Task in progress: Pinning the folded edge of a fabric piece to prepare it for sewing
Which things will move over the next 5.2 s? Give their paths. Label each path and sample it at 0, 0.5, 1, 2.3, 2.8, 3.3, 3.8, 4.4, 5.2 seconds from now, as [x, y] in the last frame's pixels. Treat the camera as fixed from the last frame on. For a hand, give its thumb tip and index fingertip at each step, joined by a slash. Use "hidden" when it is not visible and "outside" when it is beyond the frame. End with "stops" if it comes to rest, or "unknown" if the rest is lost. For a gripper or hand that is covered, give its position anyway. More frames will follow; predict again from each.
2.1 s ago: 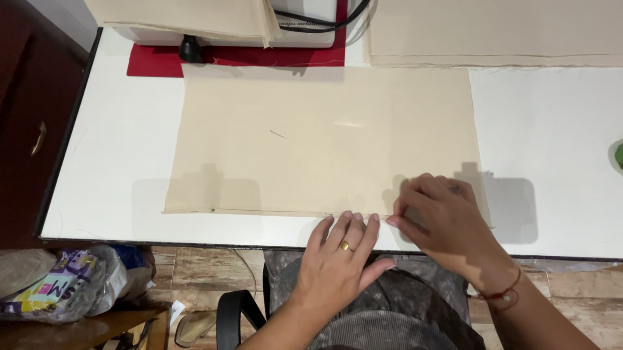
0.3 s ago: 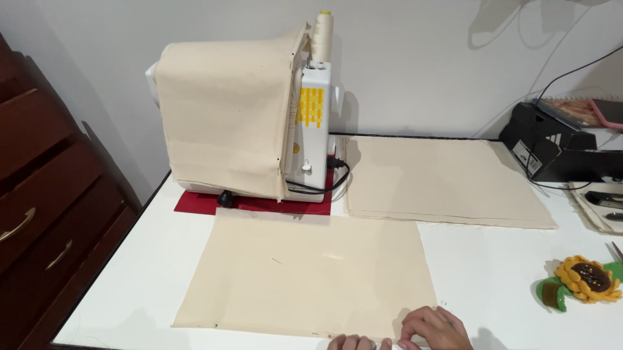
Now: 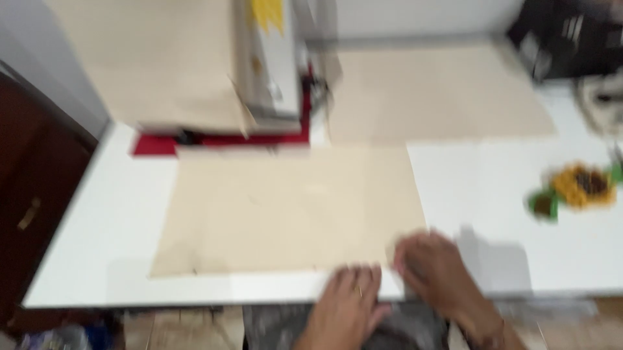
thin sewing pin: [254, 200] [254, 200] [254, 200] [254, 200] [254, 200] [329, 213] [408, 227] [438, 254] [419, 266]
left hand: [390, 311]/[377, 267] [407, 311]/[391, 268] [419, 311]/[408, 265] [436, 313]/[425, 263] [409, 298]/[423, 279] [408, 288]/[424, 265] [401, 288]/[421, 262] [406, 286]/[425, 259] [403, 296]/[408, 278]
right hand: [397, 265]/[399, 270] [410, 268]/[414, 266] [424, 271]/[429, 266] [441, 267]/[444, 252] [271, 203]/[270, 201] [249, 207]/[261, 217] [419, 226]/[415, 228] [451, 260]/[444, 252] [435, 274]/[423, 260]

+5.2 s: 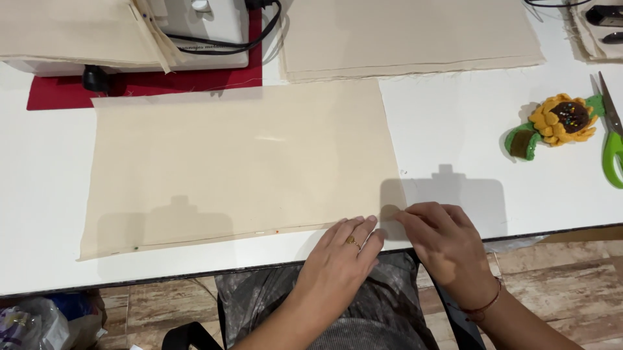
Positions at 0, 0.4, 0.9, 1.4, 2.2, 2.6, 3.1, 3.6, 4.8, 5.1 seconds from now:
cream rectangular fabric piece: [241, 161] [239, 161] [239, 160] [238, 159] [236, 168] [235, 168] [247, 166] [269, 171] outside outside
thin sewing pin: [391, 220] [389, 220] [383, 221] [378, 220] [372, 226] hidden hidden hidden hidden hidden
left hand: [375, 252]/[379, 234] [379, 261]/[377, 235] [380, 265]/[375, 238] [377, 262]/[366, 246] [375, 264]/[361, 250] [374, 263]/[361, 252] [162, 126]/[151, 116] [167, 133]/[143, 121] outside outside
right hand: [408, 227]/[396, 213] [410, 229]/[396, 214] [406, 219]/[386, 210] [388, 214]/[386, 216] [380, 230]/[379, 218] [402, 241]/[388, 227] [386, 226]/[367, 212] [396, 213]/[376, 195] outside unknown

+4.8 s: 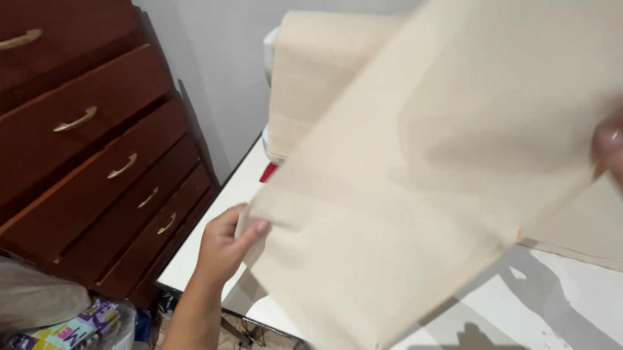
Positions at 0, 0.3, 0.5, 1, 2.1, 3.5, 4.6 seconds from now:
cream rectangular fabric piece: [453, 151] [377, 59] [366, 39] [350, 56] [343, 85] [346, 172] [346, 172]
cream rectangular fabric piece: [579, 224] [579, 224] [579, 224] [579, 224] [579, 224] [579, 224] [586, 191]
left hand: [268, 223]/[270, 220] [271, 136]/[268, 131] [283, 119]/[279, 114] [285, 133]/[284, 125] [366, 192]/[357, 167] [368, 194]/[365, 170] [449, 245]/[484, 238]

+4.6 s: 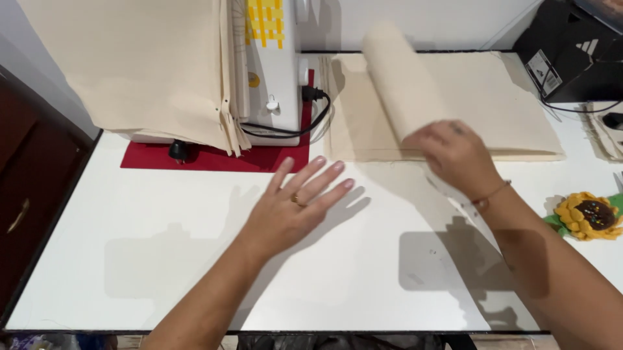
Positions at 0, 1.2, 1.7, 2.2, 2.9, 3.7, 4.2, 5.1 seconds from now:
cream rectangular fabric piece: [453, 100] [386, 218] [382, 214] [379, 213] [382, 213] [379, 215] stops
left hand: [324, 198]/[351, 184] [260, 291]/[262, 285] [260, 290]/[257, 294] [258, 286]/[251, 292] [255, 299]/[256, 280] [292, 334]/[271, 293] [304, 343]/[278, 293] [304, 343]/[284, 293]
right hand: [420, 146]/[417, 144] [296, 305]/[291, 291] [289, 288]/[290, 287] [287, 284]/[293, 287] [283, 287]/[295, 286] [292, 295]/[300, 289] [305, 290]/[315, 291] [327, 296]/[332, 295]

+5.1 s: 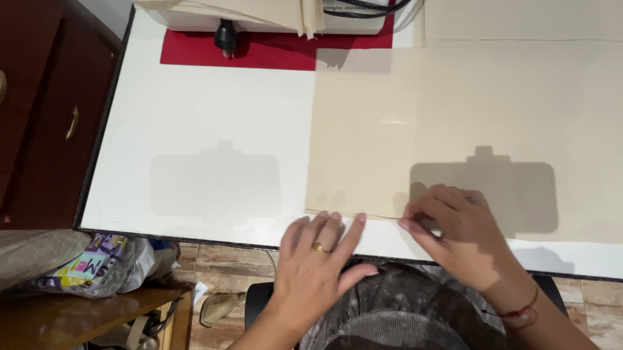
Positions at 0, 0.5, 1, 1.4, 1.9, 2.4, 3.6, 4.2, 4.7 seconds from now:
cream rectangular fabric piece: [472, 136] [464, 136] [465, 137] [465, 138] [482, 134] [483, 134] [486, 139] [487, 140] [430, 139]
left hand: [380, 270]/[359, 217] [387, 273]/[368, 222] [401, 278]/[376, 222] [399, 277]/[379, 223] [416, 278]/[389, 220] [420, 279]/[401, 221] [445, 285]/[431, 224] [460, 289]/[449, 227] [400, 278]/[390, 224]
right hand: [405, 224]/[412, 223] [398, 220]/[404, 220] [407, 223]/[413, 223] [411, 227]/[418, 226] [414, 221]/[424, 219] [415, 222]/[425, 219] [446, 225]/[464, 226] [465, 227]/[481, 229] [432, 227]/[434, 227]

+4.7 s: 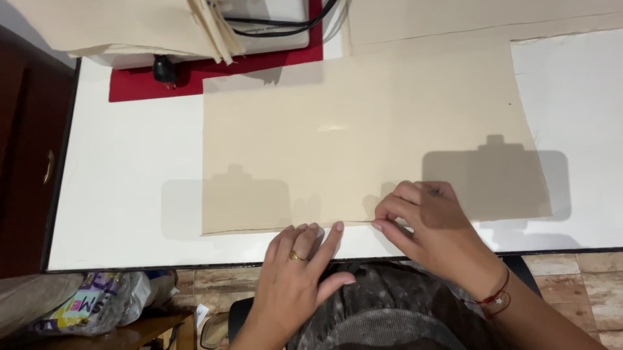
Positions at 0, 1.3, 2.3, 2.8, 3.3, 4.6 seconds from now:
left hand: [355, 278]/[338, 227] [408, 290]/[378, 226] [431, 280]/[408, 224] [440, 274]/[427, 223] [447, 274]/[431, 221] [471, 270]/[462, 216]
right hand: [379, 225]/[382, 224] [406, 223]/[418, 222] [438, 221]/[445, 223] [436, 221]/[451, 222] [458, 218]/[467, 221] [502, 218]/[504, 221]

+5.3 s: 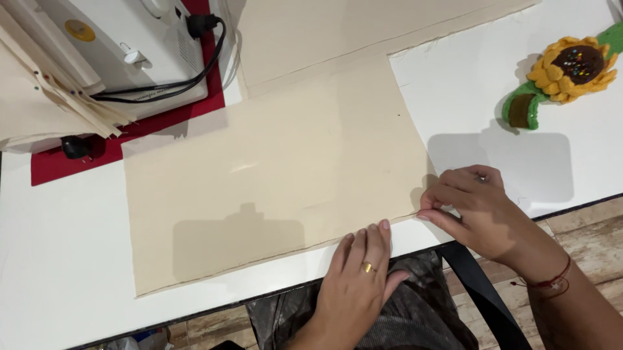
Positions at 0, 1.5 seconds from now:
left hand: [410, 271]/[385, 224] [450, 266]/[425, 210]
right hand: [422, 214]/[430, 214] [440, 205]/[451, 205]

